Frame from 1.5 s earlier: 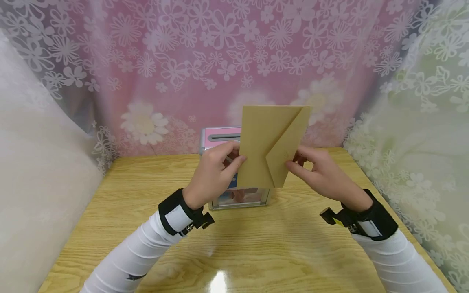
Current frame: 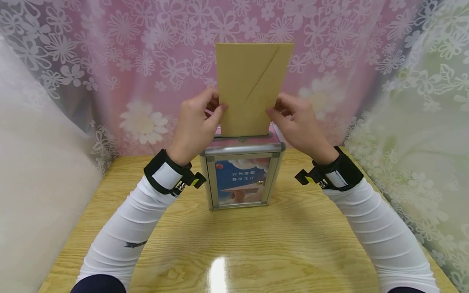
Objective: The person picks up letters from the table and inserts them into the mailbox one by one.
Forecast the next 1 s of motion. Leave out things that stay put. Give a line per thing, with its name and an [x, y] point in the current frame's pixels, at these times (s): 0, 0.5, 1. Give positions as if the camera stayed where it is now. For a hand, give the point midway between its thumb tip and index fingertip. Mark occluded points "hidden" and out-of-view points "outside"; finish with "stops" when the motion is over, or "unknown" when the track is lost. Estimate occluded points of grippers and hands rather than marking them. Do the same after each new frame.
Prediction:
tan paper envelope: [250, 96] [247, 123] [244, 125]
left hand: [229, 105] [231, 132] [229, 113]
right hand: [269, 111] [274, 97] [266, 115]

